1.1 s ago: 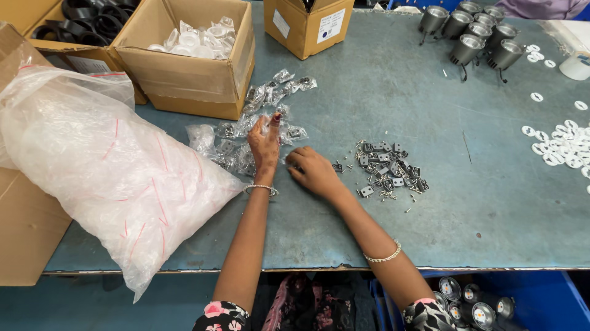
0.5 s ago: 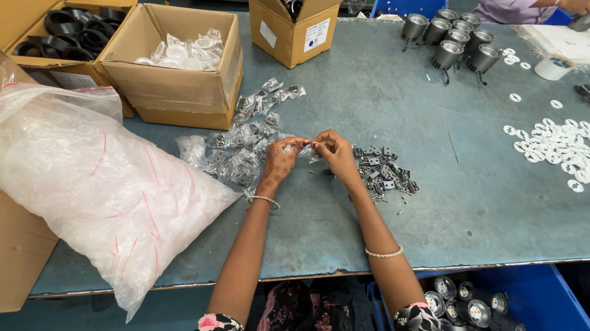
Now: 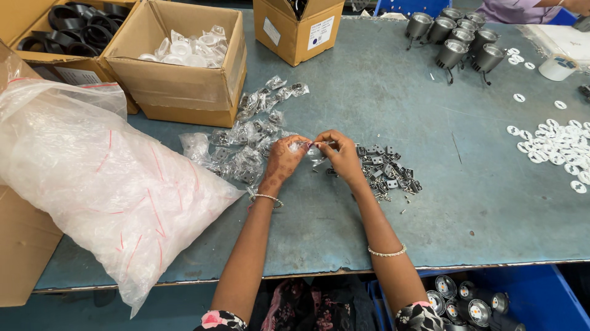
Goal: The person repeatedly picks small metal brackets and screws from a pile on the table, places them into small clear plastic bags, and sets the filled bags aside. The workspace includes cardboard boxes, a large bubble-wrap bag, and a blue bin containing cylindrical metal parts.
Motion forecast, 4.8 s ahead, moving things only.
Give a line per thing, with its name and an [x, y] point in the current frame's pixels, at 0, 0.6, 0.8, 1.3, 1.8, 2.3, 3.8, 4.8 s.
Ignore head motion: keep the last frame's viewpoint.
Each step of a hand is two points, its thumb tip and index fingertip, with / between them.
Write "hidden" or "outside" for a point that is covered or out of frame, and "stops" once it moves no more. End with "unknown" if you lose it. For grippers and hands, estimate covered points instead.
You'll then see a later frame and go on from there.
small clear bag of hardware: [314, 153] [302, 152] [318, 149] [338, 152] [329, 158] [329, 152] hidden hidden
small clear bag of hardware: hidden hidden hidden hidden hidden hidden [270, 134] [303, 151]
wad of crumpled clear bags: [295, 146] [292, 145] [291, 145] [307, 153] [309, 154] [301, 151] [273, 147] [284, 150]
left hand: [310, 146]/[310, 142] [307, 142]/[307, 147] [306, 143]/[306, 145] [319, 153]/[317, 155] [320, 152]/[319, 158] [313, 145]/[311, 151] [268, 135]/[274, 132] [286, 141]/[293, 134]
right hand: [318, 145]/[317, 143] [308, 152]/[307, 148] [328, 134]/[326, 132] [356, 139]/[357, 140] [347, 160]/[338, 148] [343, 149]/[340, 144] [322, 149]/[327, 130] [307, 155]/[308, 147]

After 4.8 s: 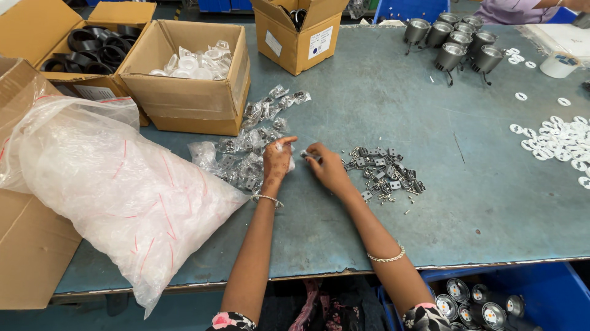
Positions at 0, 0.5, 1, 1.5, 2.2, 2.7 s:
small clear bag of hardware: [305, 154] [323, 155] [306, 154] [319, 156] [309, 153] [310, 156]
wad of crumpled clear bags: [287, 154] [291, 154] [285, 157] [301, 159] [289, 158] [290, 160]
left hand: [288, 145]/[295, 139] [306, 148]/[298, 157] [302, 152]/[299, 149] [313, 154]/[312, 154] [301, 152]/[301, 151] [302, 156]/[302, 155]
right hand: [308, 159]/[310, 150] [330, 145]/[326, 146] [306, 149]/[307, 147] [329, 152]/[330, 147] [322, 155]/[323, 146] [316, 158]/[319, 153]

